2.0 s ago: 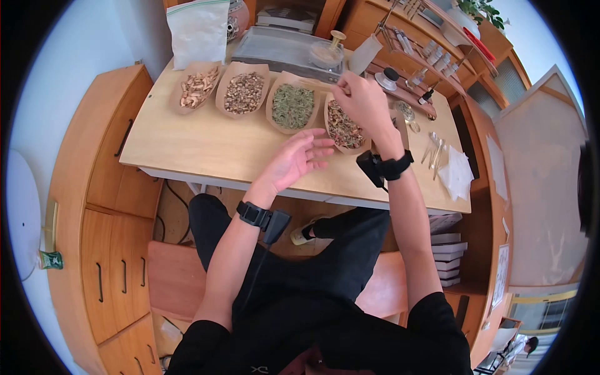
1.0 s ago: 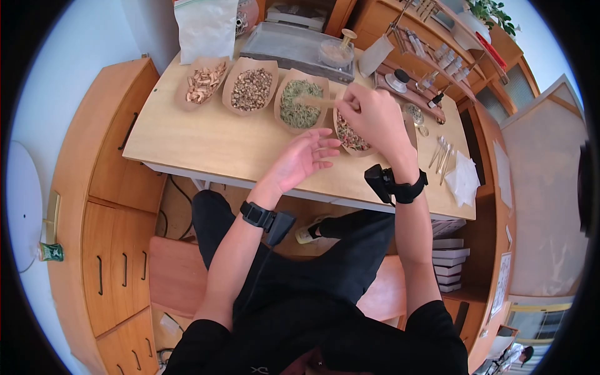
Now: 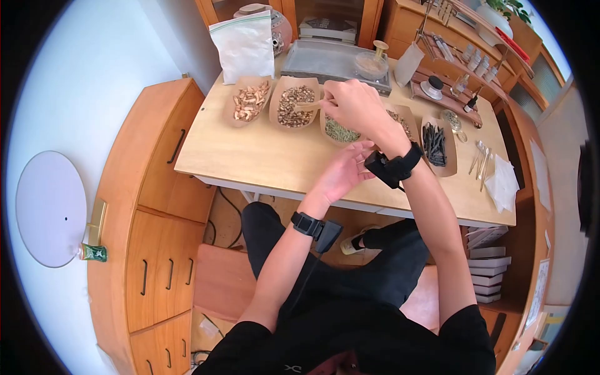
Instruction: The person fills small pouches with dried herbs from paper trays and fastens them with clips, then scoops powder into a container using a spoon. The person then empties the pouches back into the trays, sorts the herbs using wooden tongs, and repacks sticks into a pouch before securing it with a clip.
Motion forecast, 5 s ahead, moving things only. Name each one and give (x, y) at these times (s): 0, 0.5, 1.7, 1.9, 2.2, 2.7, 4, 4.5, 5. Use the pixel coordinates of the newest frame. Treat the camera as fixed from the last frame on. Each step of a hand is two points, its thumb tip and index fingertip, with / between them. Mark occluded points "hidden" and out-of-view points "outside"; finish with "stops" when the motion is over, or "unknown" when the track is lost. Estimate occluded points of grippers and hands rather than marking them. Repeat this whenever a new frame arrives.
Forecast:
wooden tongs: (317, 104) (268, 97) (461, 113) (459, 139) (458, 138) (470, 147) (463, 135) (460, 140) (451, 138)
right hand: (325, 103)/(334, 102) (278, 93)/(287, 91) (468, 113)/(473, 114) (472, 142)/(478, 145) (472, 142)/(476, 146) (482, 149)/(488, 153) (468, 129)/(470, 134) (464, 135)/(466, 139) (454, 133)/(458, 138)

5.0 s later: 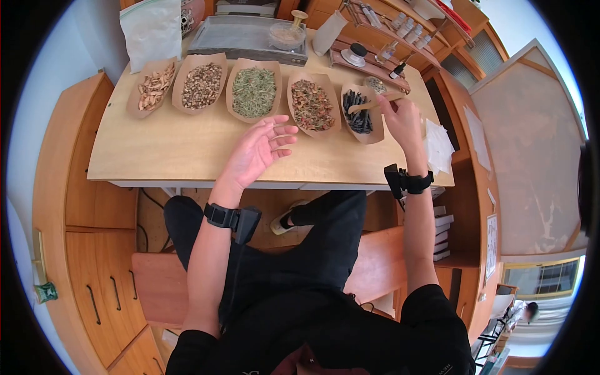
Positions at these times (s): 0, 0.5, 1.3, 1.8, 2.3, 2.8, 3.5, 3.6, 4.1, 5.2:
wooden tongs: (377, 103) (395, 100) (375, 102) (390, 103) (395, 106) (390, 121) (396, 115) (394, 114) (388, 119) (383, 109)
right hand: (380, 97)/(384, 103) (399, 94)/(400, 99) (377, 98)/(380, 100) (393, 95)/(392, 92) (399, 98)/(398, 99) (388, 119)/(390, 118) (394, 117)/(393, 116) (394, 116)/(394, 115) (387, 120)/(385, 115) (379, 111)/(379, 107)

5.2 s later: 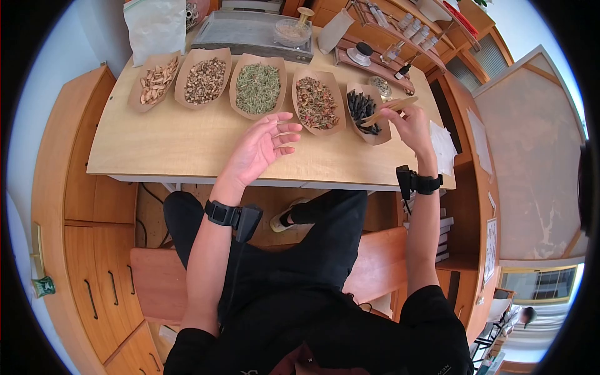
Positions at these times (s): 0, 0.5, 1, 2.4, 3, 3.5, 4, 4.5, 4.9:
wooden tongs: (388, 110) (406, 99) (407, 100) (401, 104) (422, 123) (409, 137) (404, 138) stops
right hand: (384, 111)/(384, 107) (403, 92)/(402, 103) (404, 93)/(404, 103) (394, 102)/(396, 106) (422, 120)/(423, 118) (409, 139)/(414, 135) (403, 150)/(410, 142) (451, 159)/(458, 161) (455, 162)/(453, 164)

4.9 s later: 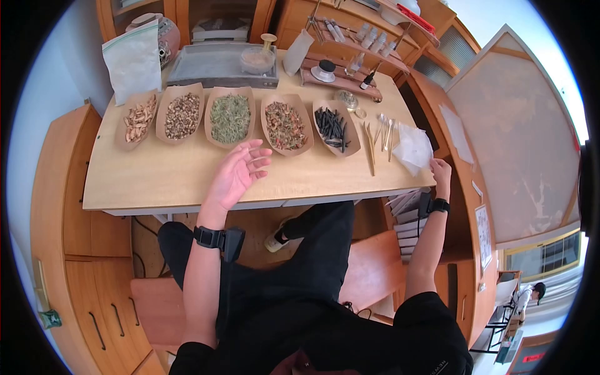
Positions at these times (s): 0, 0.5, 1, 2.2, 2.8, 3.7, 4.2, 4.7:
white mesh pouch: (413, 148) (392, 110) (237, 142) (231, 150) (233, 154) (235, 136) (237, 145) (241, 143)
left hand: (244, 148)/(259, 142) (243, 149)/(259, 142) (209, 135)/(251, 131) (204, 143)/(244, 128) (190, 157)/(239, 128) (199, 144)/(241, 121) (198, 155)/(236, 127) (201, 153)/(235, 125)
right hand: (431, 158)/(430, 161) (420, 122)/(417, 123) (293, 144)/(291, 137) (258, 171)/(259, 164) (258, 177)/(256, 167) (261, 177)/(249, 165) (263, 181)/(253, 172) (272, 181)/(262, 166)

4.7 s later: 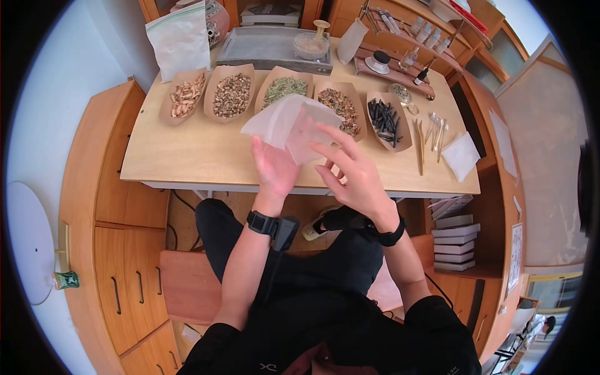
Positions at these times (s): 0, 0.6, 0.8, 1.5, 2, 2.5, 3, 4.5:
wooden tongs: (420, 146) (420, 146) (420, 146) (432, 135) (422, 131) (420, 128) (431, 114) (426, 113)
white mesh pouch: (293, 127) (321, 64) (321, 72) (312, 71) (312, 72) (311, 70) (314, 71) (321, 78)
single black herb stick: hidden hidden hidden hidden hidden (396, 130) (395, 102) (325, 77)
left hand: (251, 133)/(288, 108) (279, 61)/(314, 52) (279, 67)/(313, 57) (268, 68)/(304, 55) (270, 68)/(304, 56) (271, 68)/(303, 56) (273, 65)/(308, 60) (281, 64)/(318, 62)
right hand: (323, 169)/(315, 152) (433, 153)/(436, 143) (426, 153)/(432, 146) (429, 151)/(438, 141) (435, 131)/(439, 127) (421, 124)/(422, 125) (435, 114)/(435, 105) (423, 115)/(424, 109)

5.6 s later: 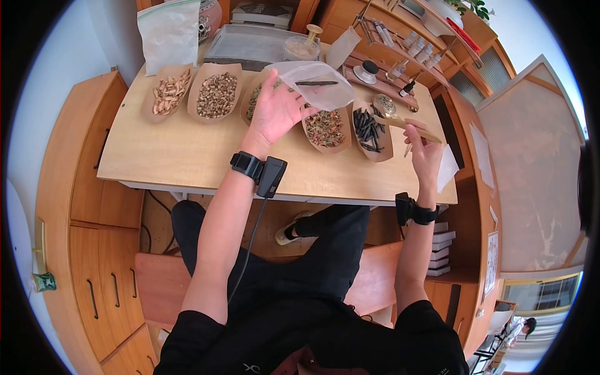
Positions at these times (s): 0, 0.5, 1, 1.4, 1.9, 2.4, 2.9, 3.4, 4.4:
wooden tongs: (408, 127) (400, 127) (371, 114) (408, 123) (400, 125) (397, 129) (413, 126) (394, 121) (406, 123)
single black herb stick: (317, 83) (316, 83) (315, 85) (312, 79) (313, 79) (314, 80) (312, 79) (314, 81) (304, 77)
small bunch of black herb sticks: (377, 118) (343, 89) (319, 92) (314, 86) (315, 87) (316, 89) (314, 88) (314, 89) (307, 85)
small bunch of black herb sticks: hidden hidden hidden hidden hidden (372, 135) (383, 117) (345, 95) (313, 79)
left hand: (272, 67)/(309, 69) (271, 67)/(308, 70) (275, 67)/(313, 72) (268, 67)/(306, 70) (268, 67)/(307, 67) (268, 67)/(308, 67) (269, 67)/(307, 69) (271, 67)/(307, 69) (258, 67)/(300, 66)
right hand: (407, 127)/(406, 123) (392, 128)/(393, 114) (365, 123)/(363, 106) (405, 123)/(405, 118) (400, 118)/(400, 125) (395, 125)/(395, 128) (411, 123)/(410, 122) (383, 123)/(384, 110) (401, 118)/(401, 120)

